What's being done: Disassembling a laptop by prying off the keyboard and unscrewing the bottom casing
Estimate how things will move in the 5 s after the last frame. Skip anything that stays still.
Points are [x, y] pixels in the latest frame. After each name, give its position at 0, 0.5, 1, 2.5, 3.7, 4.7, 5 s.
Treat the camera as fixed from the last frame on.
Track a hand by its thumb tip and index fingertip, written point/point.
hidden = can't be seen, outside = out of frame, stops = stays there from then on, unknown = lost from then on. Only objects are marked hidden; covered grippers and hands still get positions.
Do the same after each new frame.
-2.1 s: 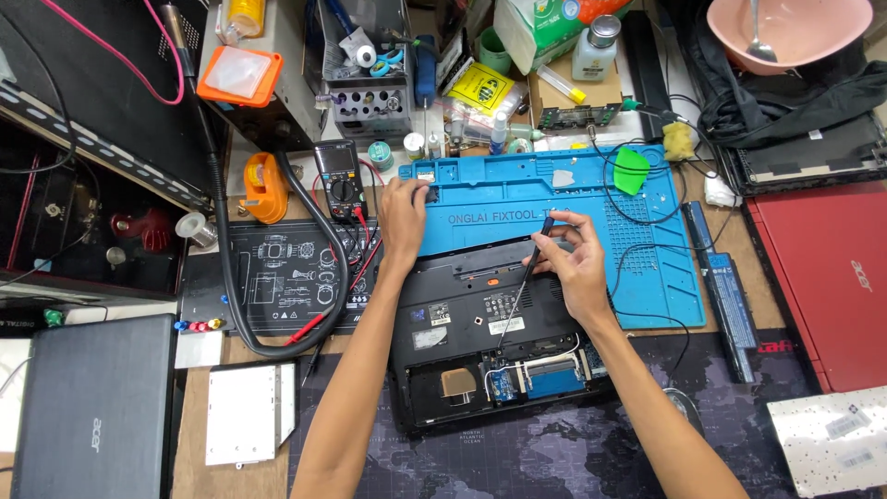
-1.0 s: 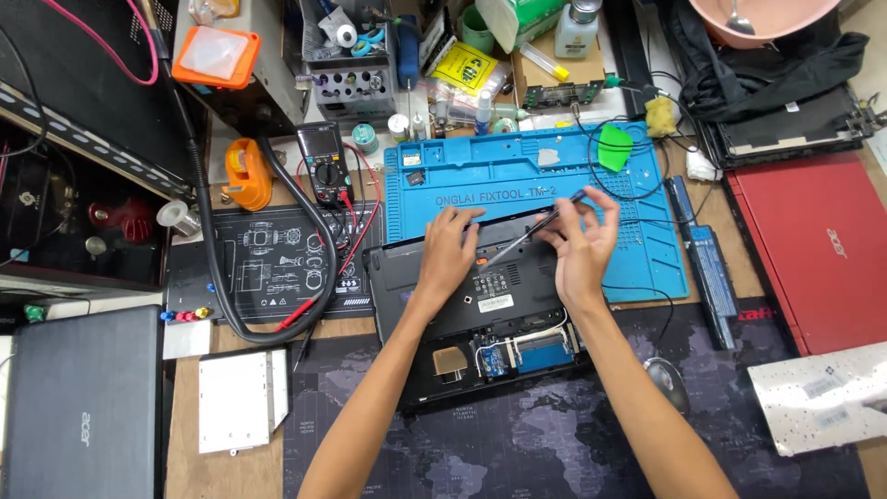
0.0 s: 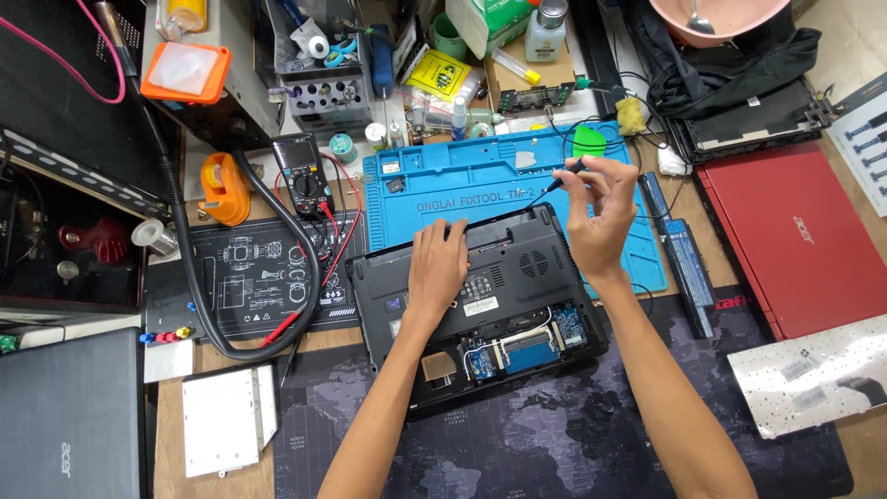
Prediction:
black precision screwdriver: [553, 187] [548, 183] [543, 183] [540, 180] [538, 176] [537, 180] [533, 188]
right hand: [571, 173]/[587, 160] [559, 167]/[573, 152] [547, 155]/[574, 152] [547, 155]/[565, 145] [537, 154]/[555, 140] [559, 164]/[603, 130] [549, 175]/[594, 148]

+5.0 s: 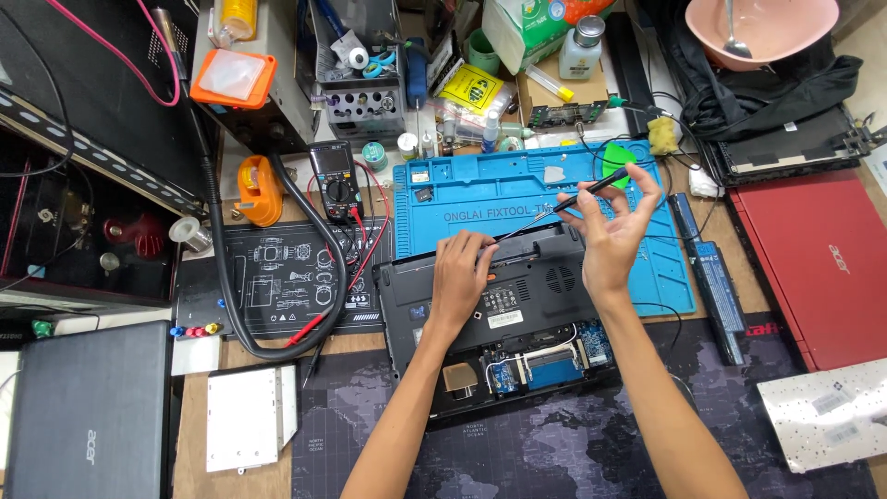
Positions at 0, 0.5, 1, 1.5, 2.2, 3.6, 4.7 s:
black precision screwdriver: [565, 204] [560, 224] [556, 226] [556, 226] [552, 224] [553, 222] [393, 244]
left hand: [498, 246]/[493, 248] [472, 235]/[470, 253] [421, 197]/[420, 200] [421, 190]/[408, 198] [401, 254]/[401, 237] [382, 234]/[395, 208] [375, 264]/[394, 246]
right hand: [583, 191]/[630, 166] [580, 197]/[604, 173] [577, 198]/[602, 171] [576, 197]/[602, 171] [577, 195]/[605, 173] [581, 194]/[610, 174] [401, 234]/[406, 214]

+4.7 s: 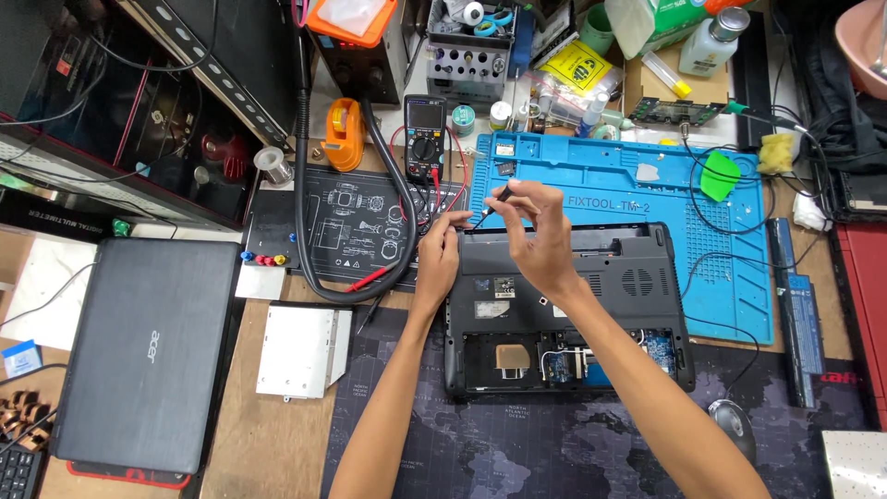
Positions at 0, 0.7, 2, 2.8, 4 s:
black precision screwdriver: [491, 209] [467, 192] [483, 194] [476, 197] [494, 198]
right hand: [499, 202]/[513, 181] [463, 190]/[467, 177] [471, 193]/[490, 175] [475, 194]/[483, 180] [505, 188]/[522, 161]

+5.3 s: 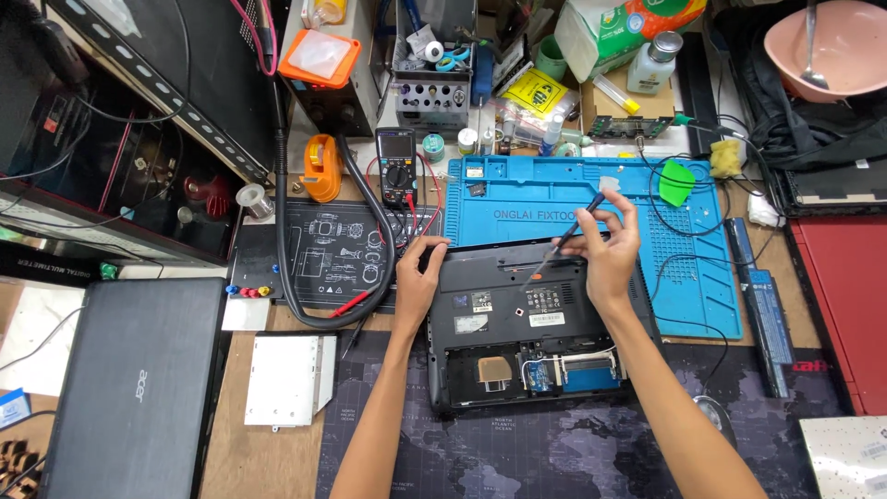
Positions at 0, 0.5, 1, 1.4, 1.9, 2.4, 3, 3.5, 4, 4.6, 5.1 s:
black precision screwdriver: [565, 237] [573, 253] [571, 259] [572, 258] [573, 247] [713, 209] [688, 205] [683, 205] [682, 201] [737, 211] [639, 396]
left hand: [443, 244]/[452, 244] [444, 241]/[451, 236] [465, 194]/[462, 193] [463, 190]/[461, 185] [500, 221]/[497, 211] [575, 280]/[556, 251] [579, 285]/[560, 252] [578, 285]/[560, 253] [578, 284]/[559, 254] [574, 282]/[557, 248] [544, 238]/[534, 247]
right hand: [582, 212]/[606, 192] [577, 226]/[589, 200] [578, 226]/[590, 200] [579, 226]/[589, 199] [585, 221]/[602, 197] [757, 199]/[809, 199] [709, 192]/[733, 174] [684, 185]/[725, 175] [681, 183]/[715, 181] [747, 198]/[773, 191] [617, 393]/[610, 412]

